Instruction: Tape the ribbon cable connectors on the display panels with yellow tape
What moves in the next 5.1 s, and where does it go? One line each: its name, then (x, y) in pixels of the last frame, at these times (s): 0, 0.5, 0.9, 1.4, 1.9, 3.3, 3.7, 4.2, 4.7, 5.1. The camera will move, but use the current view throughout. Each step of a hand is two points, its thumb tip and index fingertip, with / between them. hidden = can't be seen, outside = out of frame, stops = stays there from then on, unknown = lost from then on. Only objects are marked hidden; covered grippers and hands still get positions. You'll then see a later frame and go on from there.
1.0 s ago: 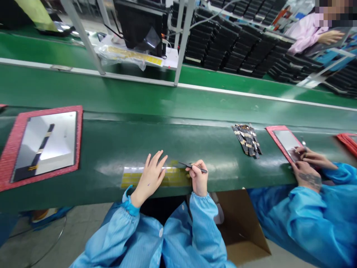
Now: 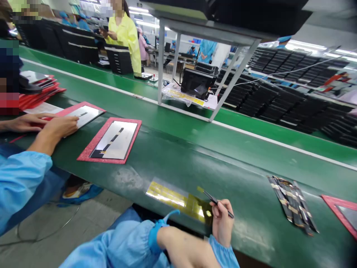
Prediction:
black tweezers: (219, 204) (221, 203) (209, 199) (211, 207) (208, 252) (198, 209) stops
sheet of yellow tape strips: (180, 201) (179, 198) (183, 203) (177, 205) (177, 205) (154, 187) stops
display panel on pink bubble wrap: (344, 216) (344, 216) (344, 216) (344, 216) (344, 216) (195, 176) stops
small piece of yellow tape: (201, 189) (205, 187) (194, 183) (193, 188) (182, 224) (181, 198) stops
right hand: (217, 201)/(220, 206) (223, 201)/(223, 208) (209, 196)/(210, 201) (210, 204)/(212, 209) (209, 251)/(211, 255) (196, 204)/(201, 212) (194, 207)/(199, 213) stops

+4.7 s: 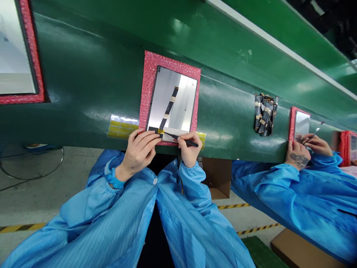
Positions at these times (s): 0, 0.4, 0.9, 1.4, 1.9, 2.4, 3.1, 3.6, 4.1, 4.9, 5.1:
black tweezers: (181, 138) (181, 139) (205, 139) (205, 139) (208, 139) (208, 139) (187, 147) (183, 146) (196, 149) (237, 173) (223, 162)
sheet of yellow tape strips: (122, 127) (122, 127) (122, 127) (122, 127) (122, 127) (122, 127) (154, 140) (152, 143) (149, 139) (98, 129) (98, 129)
display panel on pink bubble wrap: (171, 103) (172, 103) (173, 103) (177, 104) (173, 104) outside outside stops
display panel with ribbon cable: (302, 127) (302, 127) (302, 127) (302, 127) (302, 127) (302, 127) (302, 127) (302, 127) (302, 127) (206, 105) (190, 109)
pink bubble wrap sleeve: (293, 125) (293, 125) (293, 125) (293, 125) (293, 125) (293, 125) (293, 125) (293, 125) (293, 125) (194, 101) (172, 99)
small piece of yellow tape: (161, 132) (160, 131) (159, 131) (158, 132) (154, 123) outside hidden hidden hidden hidden hidden
small piece of yellow tape: hidden hidden hidden hidden hidden hidden hidden (175, 138) (175, 136) (216, 152) (202, 144)
left hand: (153, 145)/(163, 139) (156, 145)/(165, 129) (158, 147)/(163, 130) (146, 130)/(140, 116) (148, 105)/(141, 99) outside (165, 154)/(171, 141) (165, 158)/(172, 144) (161, 151)/(164, 136) (190, 96)/(189, 102) (153, 89)/(152, 91)
right hand: (178, 137)/(182, 140) (177, 137)/(181, 140) (203, 136)/(207, 142) (204, 136)/(208, 141) (206, 136)/(208, 141) (206, 135)/(208, 140) (185, 145)/(185, 149) (180, 144)/(180, 150) (193, 147)/(198, 151) (234, 171)/(238, 176) (223, 160)/(226, 165)

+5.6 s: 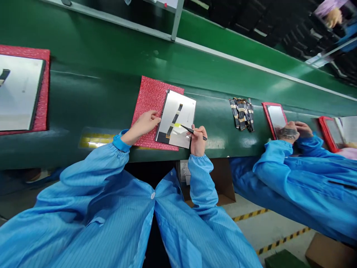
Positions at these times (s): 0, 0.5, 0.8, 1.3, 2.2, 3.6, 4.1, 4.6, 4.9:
black tweezers: (194, 132) (203, 133) (202, 134) (177, 142) (173, 143) (194, 144) stops
display panel with ribbon cable: (176, 119) (169, 116) (163, 114) (161, 112) (162, 109) (164, 111) (166, 114) stops
small piece of yellow tape: (177, 125) (196, 125) (190, 126) (159, 136) stops
right hand: (196, 132)/(200, 135) (207, 134)/(210, 140) (203, 134)/(206, 138) (175, 140)/(179, 142) (170, 142)/(173, 145) (192, 142)/(196, 146) stops

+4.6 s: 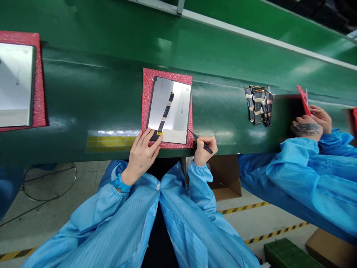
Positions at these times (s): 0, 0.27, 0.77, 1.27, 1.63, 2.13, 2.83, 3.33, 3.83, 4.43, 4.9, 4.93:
black tweezers: (201, 141) (201, 143) (187, 165) (195, 162) (201, 169) (222, 180) (189, 154) (180, 148) (173, 146) (185, 146) stops
sheet of yellow tape strips: (113, 141) (113, 141) (113, 141) (113, 141) (113, 141) (113, 141) (113, 141) (141, 146) (142, 148) (144, 143) (151, 140) (151, 140)
display panel with ribbon cable: (169, 110) (170, 111) (163, 112) outside (11, 82) stops
pink bubble wrap sleeve: (148, 106) (148, 107) (144, 99) outside (22, 87) stops
display panel on pink bubble wrap: (305, 102) (305, 102) (305, 102) (305, 102) (305, 102) (222, 104) (142, 86) stops
small piece of yellow tape: (160, 133) (160, 133) (157, 131) outside outside hidden hidden hidden hidden hidden hidden hidden
left hand: (157, 147)/(162, 137) (146, 120)/(141, 117) (153, 106)/(150, 112) outside (175, 101)/(173, 106) (210, 100)/(209, 103) (127, 81)/(126, 81) (160, 158)/(167, 146) (164, 161)/(169, 147) (161, 155)/(162, 137) (163, 150)/(161, 135) (163, 149)/(161, 135)
right hand: (199, 139)/(201, 142) (199, 139)/(201, 142) (207, 126)/(213, 128) (194, 152)/(198, 143) (198, 165)/(200, 171) (218, 176)/(221, 181) (185, 153)/(187, 153) (176, 147)/(178, 149) (170, 144)/(171, 149) (181, 143)/(188, 147) stops

